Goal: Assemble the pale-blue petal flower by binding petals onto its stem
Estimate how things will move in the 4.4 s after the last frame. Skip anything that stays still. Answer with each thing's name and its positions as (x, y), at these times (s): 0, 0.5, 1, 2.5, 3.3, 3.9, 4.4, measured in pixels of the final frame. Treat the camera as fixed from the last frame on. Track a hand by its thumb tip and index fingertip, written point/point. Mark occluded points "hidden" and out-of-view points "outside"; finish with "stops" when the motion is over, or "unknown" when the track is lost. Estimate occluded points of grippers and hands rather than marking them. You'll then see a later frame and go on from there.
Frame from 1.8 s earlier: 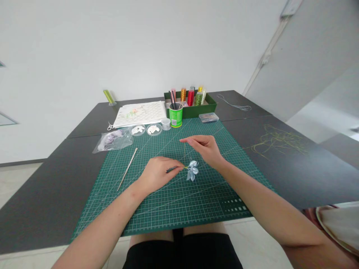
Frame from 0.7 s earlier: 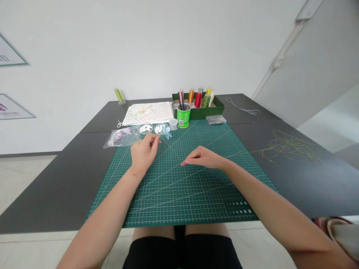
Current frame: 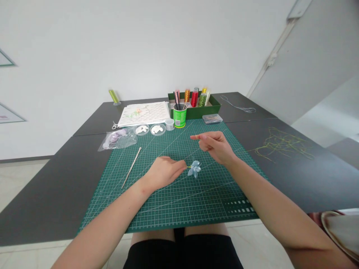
pale-blue petal flower on green stem: (194, 169) (199, 165) (175, 139) (178, 142) (175, 139) (182, 149) (199, 171)
thin green binding thread: (190, 148) (186, 151) (176, 156) (179, 153) (173, 152) (179, 152) (187, 153)
left hand: (185, 168)/(181, 170) (185, 168)/(184, 168) (162, 147)/(164, 139) (175, 148)/(175, 148) (169, 147)/(170, 147) (174, 154)/(173, 156) (187, 171)/(186, 173)
right hand: (200, 136)/(191, 140) (189, 142)/(183, 143) (185, 161)/(180, 166) (182, 152)/(181, 157) (168, 170)/(161, 161) (188, 152)/(177, 154) (188, 142)/(180, 144)

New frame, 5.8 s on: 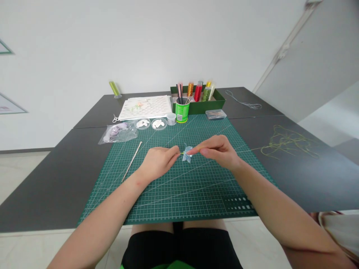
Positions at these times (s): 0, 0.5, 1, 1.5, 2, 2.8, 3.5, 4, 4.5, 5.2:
pale-blue petal flower on green stem: (187, 154) (202, 168) (177, 133) (167, 126) (168, 127) (174, 133) (194, 161) (192, 153) (174, 133) (192, 157)
thin green binding thread: (186, 153) (192, 146) (176, 150) (174, 139) (194, 128) (172, 148) (186, 148) (183, 149) (175, 153) (187, 146)
left hand: (178, 155)/(176, 157) (189, 167)/(189, 168) (166, 140)/(166, 138) (161, 134)/(162, 137) (164, 134)/(164, 136) (170, 141)/(170, 142) (184, 161)/(184, 164) (181, 155)/(183, 156) (166, 140)/(165, 141) (182, 158)/(180, 159)
right hand: (198, 150)/(189, 153) (197, 133)/(188, 137) (182, 154)/(177, 159) (187, 145)/(176, 142) (199, 130)/(197, 131) (178, 154)/(171, 155) (188, 141)/(182, 141) (184, 146)/(181, 150) (182, 162)/(179, 166) (195, 138)/(186, 139)

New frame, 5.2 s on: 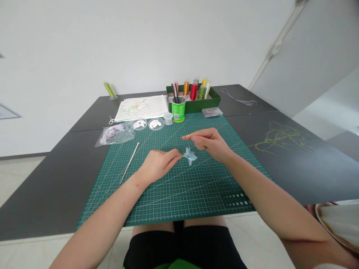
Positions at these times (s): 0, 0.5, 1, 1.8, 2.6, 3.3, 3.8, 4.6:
pale-blue petal flower on green stem: (190, 156) (188, 149) (173, 134) (158, 124) (143, 120) (170, 130) (181, 144) (190, 151)
thin green binding thread: (184, 145) (181, 147) (174, 148) (179, 143) (203, 121) (171, 143) (177, 152) (181, 148)
left hand: (179, 158)/(178, 158) (176, 154)/(175, 154) (166, 143)/(166, 139) (158, 134)/(156, 135) (146, 128)/(144, 130) (168, 140)/(167, 141) (175, 150)/(172, 153) (177, 155)/(176, 157)
right hand: (191, 137)/(182, 139) (184, 142)/(180, 146) (180, 150)/(175, 154) (192, 131)/(198, 134) (211, 119)/(215, 130) (176, 150)/(165, 146) (183, 152)/(178, 157) (182, 143)/(181, 149)

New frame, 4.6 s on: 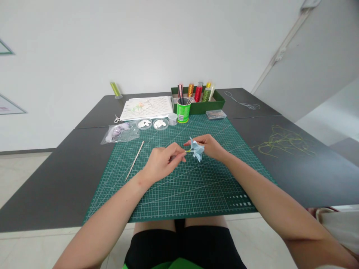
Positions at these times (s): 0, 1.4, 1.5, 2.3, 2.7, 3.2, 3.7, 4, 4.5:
pale-blue petal flower on green stem: (196, 150) (202, 156) (194, 146) (174, 128) (167, 123) (176, 127) (178, 131) (186, 141) (201, 166)
thin green binding thread: (186, 147) (189, 145) (185, 144) (179, 142) (193, 134) (182, 135) (179, 146) (183, 150) (189, 150)
left hand: (183, 154)/(183, 156) (187, 159)/(186, 159) (180, 152)/(181, 152) (168, 137)/(169, 136) (163, 132)/(164, 133) (173, 136)/(173, 138) (175, 138)/(175, 140) (181, 147)/(178, 151) (192, 166)/(188, 172)
right hand: (188, 143)/(186, 149) (191, 136)/(185, 140) (188, 141)/(187, 149) (190, 141)/(180, 146) (204, 124)/(204, 131) (190, 139)/(184, 131) (183, 150)/(179, 153) (189, 153)/(182, 153) (190, 142)/(185, 142)

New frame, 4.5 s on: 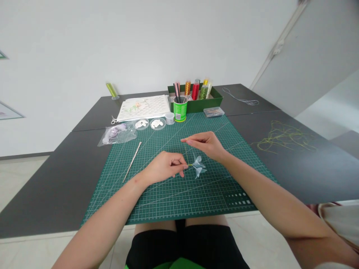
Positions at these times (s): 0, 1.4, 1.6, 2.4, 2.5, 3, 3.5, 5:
pale-blue petal flower on green stem: (197, 166) (188, 153) (197, 162) (185, 140) (181, 136) (172, 130) (174, 131) (165, 125)
thin green binding thread: (186, 149) (186, 146) (190, 146) (179, 148) (178, 148) (176, 148) (191, 135) (203, 126)
left hand: (188, 166)/(185, 172) (179, 155)/(178, 158) (187, 164)/(186, 168) (175, 148)/(174, 149) (171, 145)/(171, 146) (167, 140)/(167, 139) (172, 140)/(171, 142) (163, 135)/(162, 136)
right hand: (185, 142)/(181, 142) (194, 143)/(187, 144) (194, 136)/(187, 136) (184, 150)/(183, 154) (183, 152)/(180, 155) (185, 149)/(178, 154) (195, 129)/(197, 134) (210, 125)/(211, 131)

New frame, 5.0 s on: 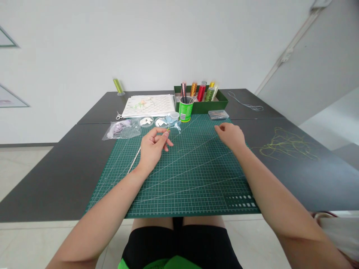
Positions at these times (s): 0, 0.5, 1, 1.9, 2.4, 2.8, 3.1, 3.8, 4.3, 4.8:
pale-blue petal flower on green stem: (172, 123) (181, 130) (181, 132) (203, 162) (202, 155) (187, 134) (175, 125) (175, 128) (182, 140) (203, 165)
thin green binding thread: (208, 128) (178, 143) (180, 145) (191, 148) (189, 146) (183, 145) (178, 149) (184, 150) (191, 148) (196, 145)
left hand: (170, 132)/(169, 134) (178, 138)/(178, 141) (177, 140)/(177, 142) (192, 163)/(188, 166) (189, 158)/(188, 160) (177, 143)/(176, 141) (167, 134)/(166, 135) (169, 134)/(168, 137) (174, 142)/(174, 143) (192, 164)/(190, 165)
right hand: (215, 127)/(215, 133) (181, 148)/(172, 143) (186, 149)/(179, 152) (191, 141)/(186, 141) (189, 142)/(185, 143) (187, 148)/(184, 151) (185, 158)/(183, 161) (195, 157)/(191, 160) (200, 148)/(194, 150) (201, 132)/(193, 133)

